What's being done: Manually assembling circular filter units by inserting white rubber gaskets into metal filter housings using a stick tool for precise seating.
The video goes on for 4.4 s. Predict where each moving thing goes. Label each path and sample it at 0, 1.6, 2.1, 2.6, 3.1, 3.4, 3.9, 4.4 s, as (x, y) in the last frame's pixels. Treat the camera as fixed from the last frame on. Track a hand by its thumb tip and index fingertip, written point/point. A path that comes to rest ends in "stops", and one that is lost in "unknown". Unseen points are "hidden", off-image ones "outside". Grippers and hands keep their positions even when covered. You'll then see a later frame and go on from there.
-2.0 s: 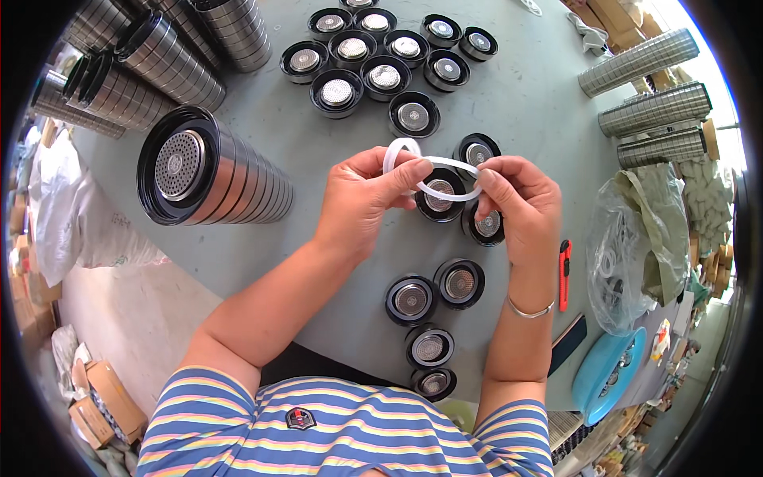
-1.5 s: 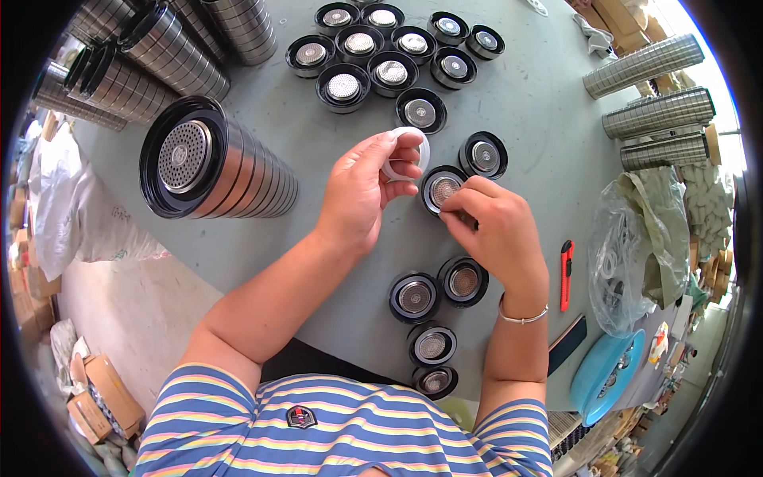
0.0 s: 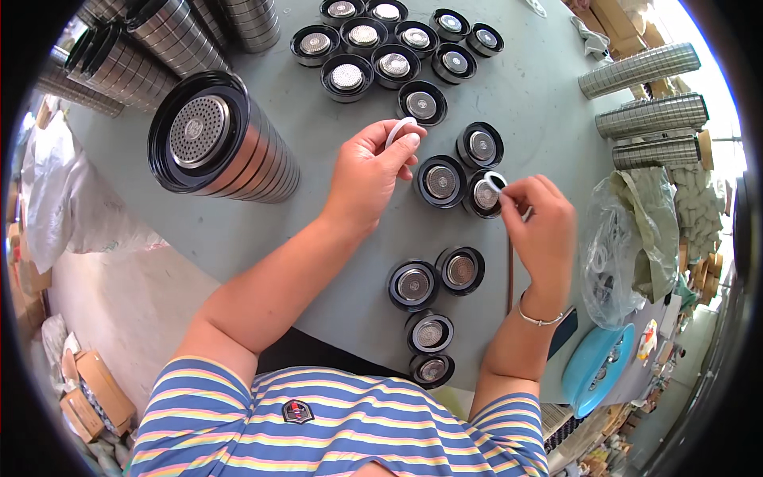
tall stack of metal filter housings: (224, 138) (224, 138) (224, 138) (224, 138) (224, 138) (224, 138) (275, 120) (219, 159)
white rubber gasket: (402, 134) (435, 127) (430, 128) (416, 118) hidden hidden hidden hidden
left hand: (414, 136)/(421, 133) (405, 119)/(413, 118) (412, 119)/(409, 109) (403, 118)/(389, 113) (410, 149)/(407, 127) (338, 249)/(273, 235) (313, 178)/(254, 131) (231, 201)/(203, 133)
right hand: (504, 201)/(509, 198) (454, 116)/(453, 115) (456, 115)/(458, 115) (438, 106)/(443, 111) (528, 342)/(505, 331) unknown

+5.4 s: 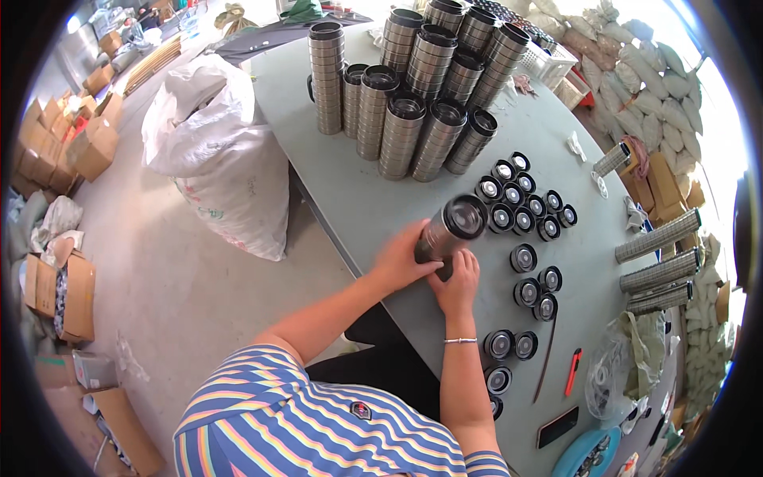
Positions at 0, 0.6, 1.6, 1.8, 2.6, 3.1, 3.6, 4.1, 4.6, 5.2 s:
tall stack of metal filter housings: (451, 234) (336, 120) (343, 121) stops
brown wooden stick: (546, 352) (546, 352) (546, 352) (553, 361) (536, 432) (535, 423) (548, 412) (554, 378) (532, 423) (528, 419)
black filter housing with metal mesh: (494, 407) (494, 407) (486, 396) (485, 397) (482, 398) (482, 398) (483, 397) (447, 295) stops
black filter housing with metal mesh: (497, 379) (497, 379) (497, 379) (497, 379) (497, 379) (497, 379) (497, 379) (500, 366) (478, 385) (477, 385)
left hand: (436, 265)/(430, 221) (351, 157)/(331, 141) (465, 408)/(490, 386) (465, 408)/(491, 388) (468, 412)/(489, 389) (466, 410)/(492, 387) (469, 412)/(498, 378) (458, 366)/(477, 337) (467, 401)/(486, 375) (469, 399)/(492, 372)
right hand: (431, 271)/(452, 248) (428, 269)/(444, 255) (515, 405)/(523, 401) (540, 388)/(542, 389) (500, 404)/(505, 402) (480, 410)/(486, 406) (500, 405)/(503, 404) (524, 373)/(522, 371) (499, 388)/(504, 387) (482, 385)/(486, 384)

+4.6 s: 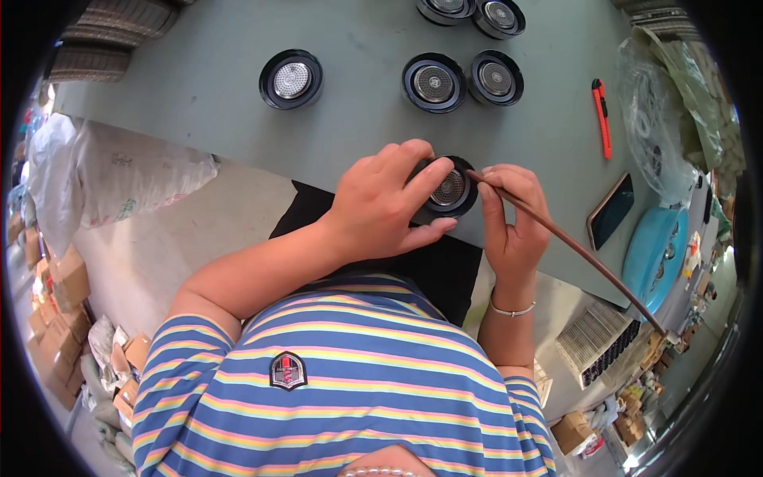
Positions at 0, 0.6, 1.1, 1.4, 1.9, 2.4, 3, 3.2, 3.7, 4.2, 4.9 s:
brown wooden stick: (572, 244) (560, 240) (559, 198) (619, 157) (559, 182) (586, 204) (558, 146) (561, 142) (575, 159) (580, 190) (600, 115)
black filter housing with metal mesh: (445, 187) (440, 190) (430, 183) (282, 73) (280, 74) (280, 74) (280, 74) (280, 74) (280, 74) (280, 74) hidden
black filter housing with metal mesh: (496, 79) (496, 79) (496, 79) (496, 79) (438, 173) (438, 176) (434, 169) (432, 168) (434, 169) (435, 169) (266, 71)
left hand: (444, 219)/(449, 165) (445, 216)/(454, 156) (435, 217)/(436, 141) (313, 98)/(265, 46) (449, 210)/(435, 150) (443, 209)/(440, 154) (441, 195)/(438, 132) (440, 199)/(436, 133) (443, 201)/(436, 132) (437, 202)/(439, 149) (291, 94)/(244, 47)
right hand: (484, 181)/(491, 177) (444, 188)/(449, 184) (481, 195)/(483, 189) (564, 118)/(562, 112) (504, 168)/(500, 162) (476, 177)/(481, 179) (423, 178)/(434, 171) (441, 166)/(446, 161) (445, 142)/(454, 139) (460, 189)/(468, 185) (518, 90)/(512, 84)

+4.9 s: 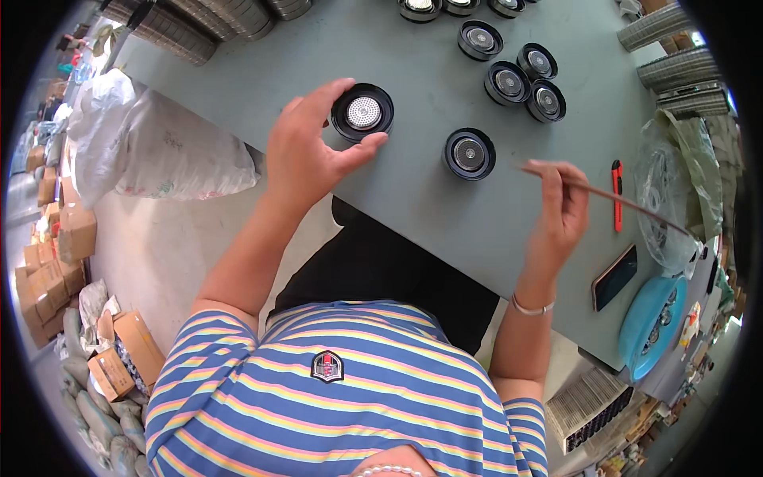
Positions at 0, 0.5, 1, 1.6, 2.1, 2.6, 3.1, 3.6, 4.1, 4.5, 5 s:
brown wooden stick: (610, 196) (587, 235) (585, 215) (562, 224) (585, 225) (611, 111) (559, 189) (576, 273) (573, 239) (579, 243) (589, 163)
black filter housing with metal mesh: (470, 154) (461, 195) (464, 197) (464, 197) (465, 198) (370, 104) (363, 104) (363, 104) (363, 104) (363, 104) hidden
black filter housing with metal mesh: (546, 100) (546, 100) (546, 100) (546, 100) (546, 100) (549, 102) (477, 209) (476, 221) (471, 223) (474, 217) (364, 96)
left hand: (379, 137)/(350, 85) (461, 242)/(463, 191) (457, 227)/(471, 195) (462, 223)/(470, 162) (462, 228)/(469, 162) (384, 137)/(353, 73) (464, 242)/(473, 198) (473, 249)/(476, 201) (475, 247)/(477, 190) (473, 248)/(480, 181) (387, 129)/(350, 63)
right hand: (553, 171)/(549, 165) (529, 204)/(529, 198) (490, 199)/(497, 200) (457, 208)/(464, 204) (490, 212)/(496, 210) (586, 104)/(572, 97) (531, 194)/(520, 189) (501, 220)/(506, 216) (470, 213)/(475, 209) (489, 235)/(494, 235) (568, 148)/(557, 144)

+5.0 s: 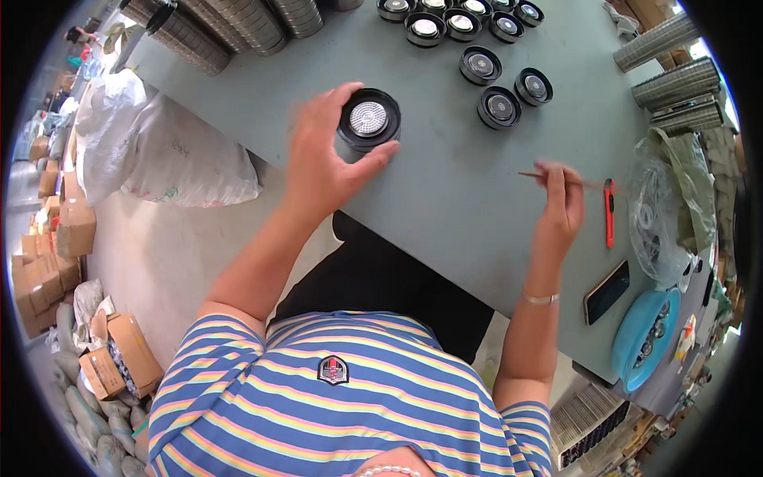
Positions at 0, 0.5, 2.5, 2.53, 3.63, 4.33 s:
brown wooden stick: (578, 181) (529, 135) (567, 127) (557, 119) (569, 291) (586, 272)
black filter housing with metal mesh: (498, 107) (475, 181) (367, 114) stops
black filter housing with metal mesh: (533, 86) (533, 86) (533, 86) (531, 85) (497, 241) (484, 229)
left hand: (389, 150)/(358, 87) (456, 244)/(462, 193) (394, 142)/(358, 79) (393, 141)/(357, 80) (492, 262)/(497, 224) (480, 261)/(491, 217)
right hand: (559, 168)/(548, 164) (505, 182)/(497, 172) (567, 87)/(561, 81) (558, 82)/(554, 76) (532, 246)/(525, 240) (551, 246)/(542, 240)

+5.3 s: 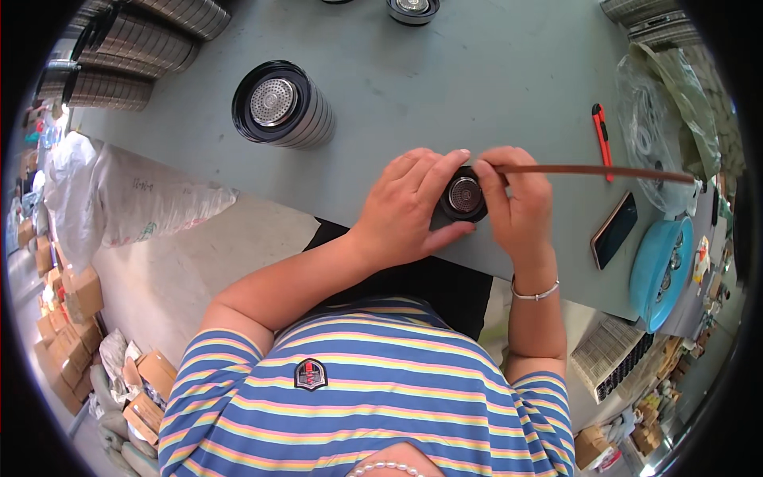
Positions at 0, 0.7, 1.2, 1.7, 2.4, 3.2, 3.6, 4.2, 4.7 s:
brown wooden stick: (590, 171) (575, 197) (417, 47) (535, 174) (564, 200) (596, 209) (594, 149) (455, 59) (361, 29)
black filter housing with metal mesh: (464, 194) (241, 89) (258, 98) (258, 98) (258, 98) (258, 98) hidden hidden hidden
black filter housing with metal mesh: (412, 7) (412, 7) (411, 6) (445, 178) (446, 180) (379, 195) (257, 88) (328, 120) (298, 114)
black filter housing with metal mesh: outside outside outside outside outside outside outside outside (386, 15)
black filter housing with metal mesh: outside outside outside outside outside outside outside outside (334, 10)
left hand: (466, 221)/(465, 153) (286, 116)/(224, 56) (321, 170)/(240, 118) (446, 228)/(444, 168) (449, 208)/(444, 155) (396, 210)/(344, 127) (312, 121)/(228, 48) (335, 135)/(301, 83) (313, 127)/(272, 76)
right hand: (478, 167)/(485, 168) (555, 178)/(537, 180) (397, 27)/(434, 9) (524, 174)/(512, 143) (460, 200)/(466, 202) (568, 184)/(547, 185) (552, 118)/(523, 118) outside (320, 8)/outside

